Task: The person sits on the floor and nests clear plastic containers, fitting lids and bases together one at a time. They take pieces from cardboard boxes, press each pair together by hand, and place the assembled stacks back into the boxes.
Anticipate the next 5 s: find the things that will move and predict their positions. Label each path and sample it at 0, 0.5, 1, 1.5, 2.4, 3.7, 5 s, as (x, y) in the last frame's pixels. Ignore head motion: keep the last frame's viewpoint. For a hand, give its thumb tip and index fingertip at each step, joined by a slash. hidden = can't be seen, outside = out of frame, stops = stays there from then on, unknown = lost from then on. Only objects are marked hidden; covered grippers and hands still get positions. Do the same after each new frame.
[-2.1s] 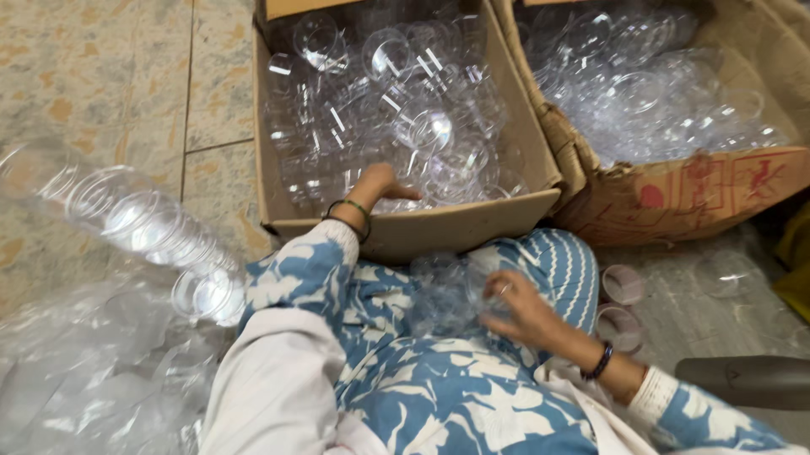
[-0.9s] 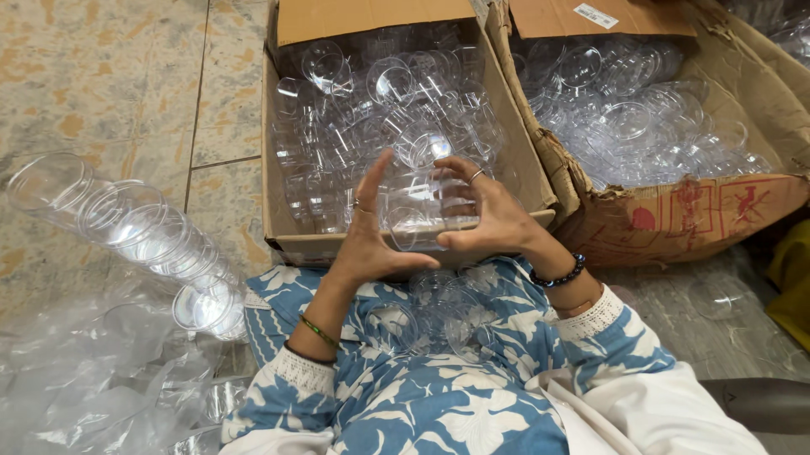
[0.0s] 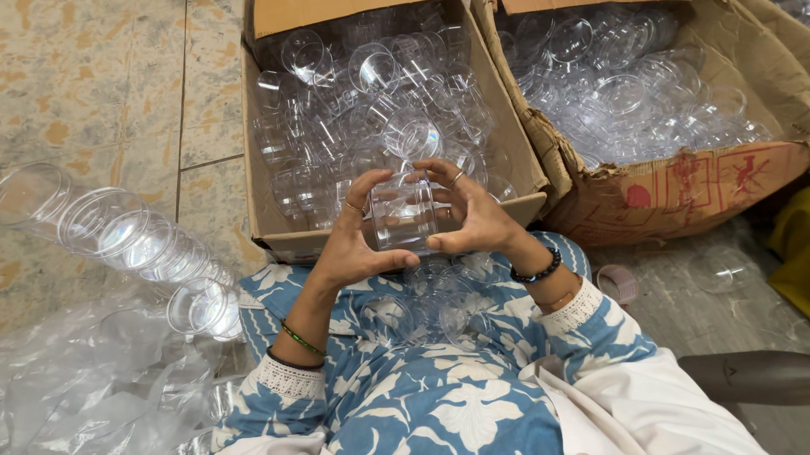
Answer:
clear plastic container base: (396, 215) (384, 217) (385, 221) (395, 247) (169, 311) stops
clear round plastic lid: (427, 212) (409, 212) (389, 202) (392, 239) (167, 306) stops
clear plastic container base: hidden hidden hidden hidden hidden (433, 195) (336, 271)
clear round plastic lid: hidden hidden hidden hidden hidden (504, 225) (457, 296)
left hand: (414, 268)/(388, 175) (417, 251)/(401, 173) (391, 216)/(378, 181) (381, 237)/(366, 218) (217, 307)/(133, 338) (435, 226)/(397, 143) (272, 262)/(326, 219)
right hand: (430, 246)/(416, 164) (414, 230)/(411, 174) (410, 270)/(410, 193) (403, 281)/(408, 221) (393, 294)/(398, 268) (480, 256)/(514, 181) (461, 331)/(466, 246)

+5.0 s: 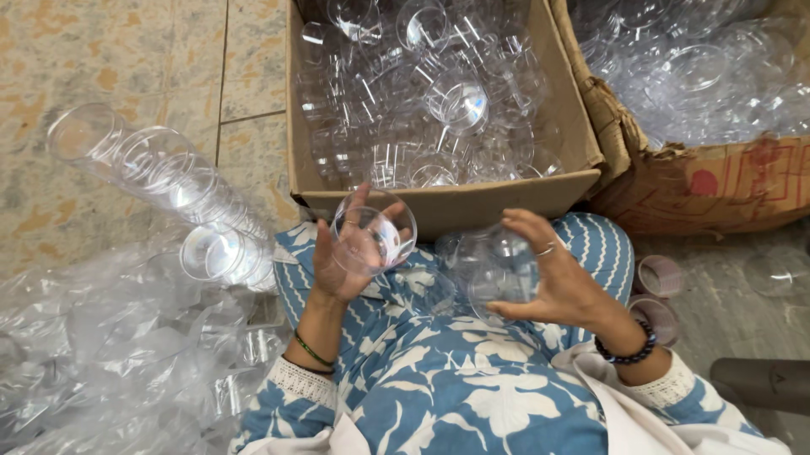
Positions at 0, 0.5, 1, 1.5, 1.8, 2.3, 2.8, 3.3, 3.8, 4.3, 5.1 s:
clear plastic container base: (373, 233) (428, 243) (431, 251) (424, 243) (424, 246) (423, 248) (421, 242) (426, 229) (412, 230) (192, 248) (190, 243)
clear round plastic lid: (496, 269) (461, 243) (461, 252) (457, 245) (452, 246) (450, 249) (446, 239) (435, 229) (412, 225) (185, 244) (182, 240)
left hand: (312, 217)/(366, 179) (385, 223)/(414, 188) (402, 227)/(424, 201) (410, 216)/(415, 198) (406, 216)/(418, 203) (397, 219)/(410, 201) (436, 285)/(436, 203) (445, 274)/(419, 192) (405, 246)/(377, 212) (183, 249)/(191, 264) (194, 264)/(121, 278)
right hand: (496, 306)/(512, 219) (436, 300)/(450, 202) (444, 314)/(454, 204) (455, 301)/(455, 189) (457, 292)/(450, 206) (453, 295)/(449, 208) (451, 278)/(445, 195) (450, 245)/(441, 185) (439, 237)/(428, 199) (406, 245)/(400, 210) (432, 285)/(443, 237)

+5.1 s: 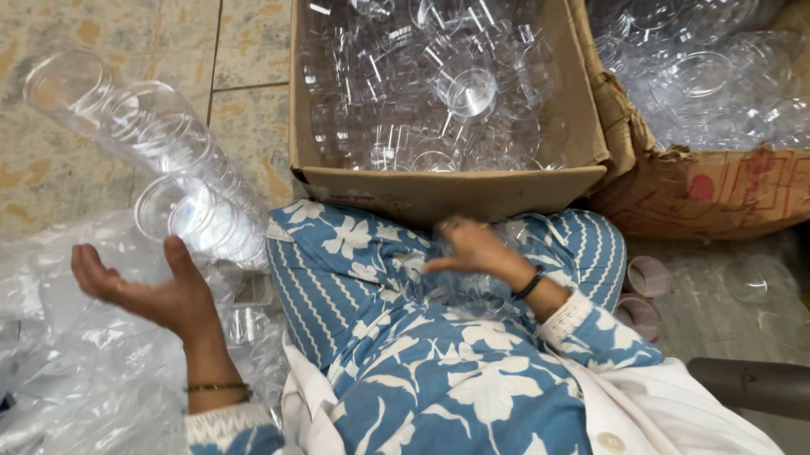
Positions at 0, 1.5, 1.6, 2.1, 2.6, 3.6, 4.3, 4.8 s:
clear plastic container base: hidden (422, 60) (425, 72) (448, 215) (450, 232) (435, 229) (430, 237) (429, 233)
clear round plastic lid: hidden (579, 265) (591, 252) (490, 220) (481, 233) (461, 230) stops
left hand: (185, 234)/(105, 244) (448, 55)/(427, 79) (416, 76)/(419, 81) (459, 265)/(444, 167) (468, 283)/(458, 180) (459, 275)/(437, 181) (432, 284)/(449, 199) (445, 285)/(426, 184)
right hand: (428, 272)/(442, 224) (561, 288)/(592, 242) (563, 271)/(594, 223) (493, 269)/(494, 176) (479, 277)/(481, 187) (456, 274)/(455, 185) (457, 285)/(465, 192) (451, 282)/(442, 186)

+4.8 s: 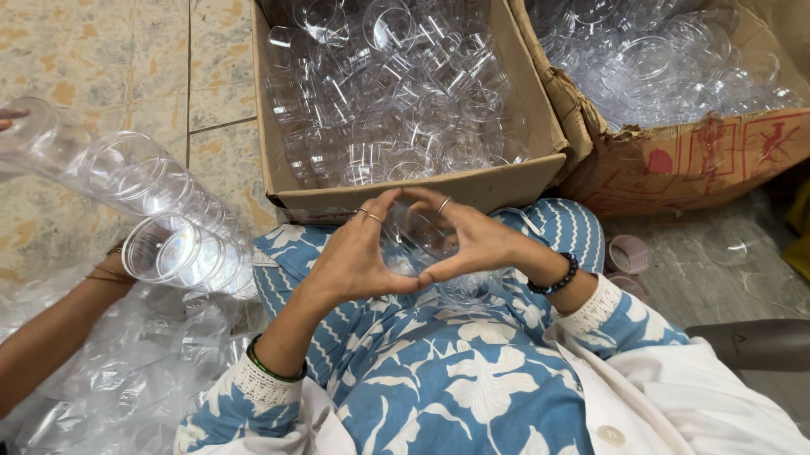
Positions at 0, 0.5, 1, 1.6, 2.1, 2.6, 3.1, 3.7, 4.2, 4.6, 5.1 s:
clear plastic container base: (402, 238) (378, 231) (401, 240) (403, 243) (411, 224) (418, 184) (427, 188) (385, 206) (133, 214) (170, 240) (152, 227)
clear round plastic lid: (428, 234) (437, 225) (424, 237) (421, 240) (430, 218) (437, 185) (435, 183) (385, 200) (124, 207) (165, 236) (146, 224)
stack of clear lidded containers: (199, 259) (199, 259) (199, 259) (199, 259) (199, 259) (199, 259) (199, 259) (199, 259) (211, 256) (205, 259) (185, 241)
left hand: (424, 285)/(394, 192) (407, 270)/(369, 186) (431, 291)/(392, 191) (427, 284)/(397, 204) (430, 274)/(401, 183) (425, 233)/(423, 164) (438, 240)/(409, 156) (365, 225)/(354, 209) (265, 296)/(251, 298) (105, 259)/(116, 244) (21, 248)/(54, 237)
right hand: (429, 282)/(410, 192) (435, 274)/(430, 182) (427, 295)/(412, 200) (412, 284)/(405, 202) (425, 256)/(421, 186) (436, 215)/(437, 161) (447, 194)/(432, 172) (399, 209)/(399, 180) (149, 205)/(185, 187) (138, 238)/(145, 178) (241, 214)/(224, 155)

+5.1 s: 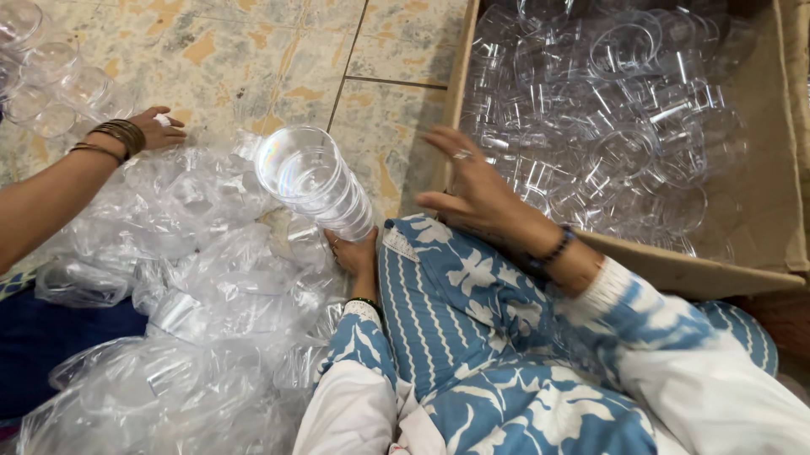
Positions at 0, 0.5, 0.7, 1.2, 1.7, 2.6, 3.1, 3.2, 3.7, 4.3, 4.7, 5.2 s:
clear plastic container base: (300, 166) (246, 136) (224, 130) (169, 131) (155, 127) hidden hidden hidden hidden hidden hidden hidden
clear round plastic lid: (296, 161) (240, 131) (216, 124) (160, 128) (147, 124) hidden hidden hidden hidden hidden hidden hidden
stack of clear lidded containers: (323, 190) (275, 154) (256, 146) (220, 143) (243, 155) stops
clear plastic container base: hidden hidden hidden hidden (501, 158) (601, 252) (508, 263) (500, 260) (542, 277) (531, 282) (558, 282) (626, 287)
clear plastic container base: hidden hidden hidden hidden hidden (597, 236) (696, 307) (607, 321) (591, 362) stops
clear round plastic lid: hidden hidden hidden hidden hidden hidden hidden hidden hidden (647, 316) (706, 328) (711, 310)
left hand: (195, 147)/(221, 145) (332, 180)/(275, 183) (330, 183)/(268, 194) (298, 175)/(237, 198) (349, 200)/(314, 207) (556, 303)/(510, 207) (484, 244)/(500, 205) (456, 237)/(502, 217) (484, 242)/(545, 241) (478, 246)/(539, 248) (507, 239)/(555, 244) (578, 236)/(596, 224)
right hand: (421, 206)/(427, 139) (559, 209)/(574, 170) (556, 210)/(564, 175) (555, 208)/(558, 183) (484, 153)/(509, 149) (617, 226)/(626, 192) (734, 278)/(746, 274) (616, 314)/(625, 295) (610, 406)/(650, 348) (630, 312)/(623, 295) (713, 324)/(706, 306) (642, 324)/(666, 227)

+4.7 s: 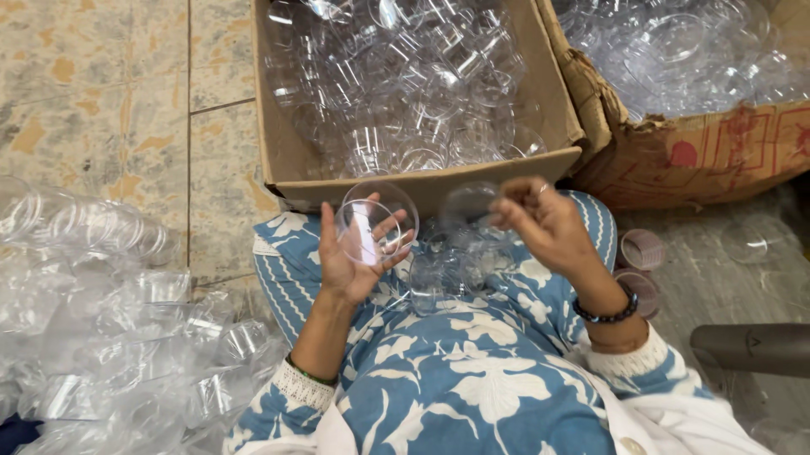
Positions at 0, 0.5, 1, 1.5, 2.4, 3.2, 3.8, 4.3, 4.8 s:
clear plastic container base: (376, 224) (412, 205) (414, 172) (417, 183) (189, 213) (200, 246) (207, 248) stops
clear round plastic lid: (472, 212) (443, 195) (448, 168) (427, 177) (187, 202) (197, 241) (204, 246) stops
clear plastic container base: hidden hidden hidden hidden hidden (369, 145) (362, 165) (349, 221) (384, 230)
clear round plastic lid: hidden hidden hidden hidden hidden hidden hidden (482, 269) (516, 211)
left hand: (324, 204)/(381, 193) (362, 177)/(399, 163) (390, 151)/(401, 128) (419, 203)/(373, 156) (241, 217)/(164, 225) (236, 230)/(192, 228) (385, 242)/(298, 199) (294, 233)/(345, 176) (353, 248)/(378, 185)
right hand: (509, 208)/(505, 196) (432, 230)/(428, 142) (445, 212)/(441, 121) (423, 227)/(431, 141) (456, 187)/(466, 143) (386, 149)/(381, 123) (371, 199)/(385, 169) (475, 302)/(477, 238) (501, 251)/(525, 168)

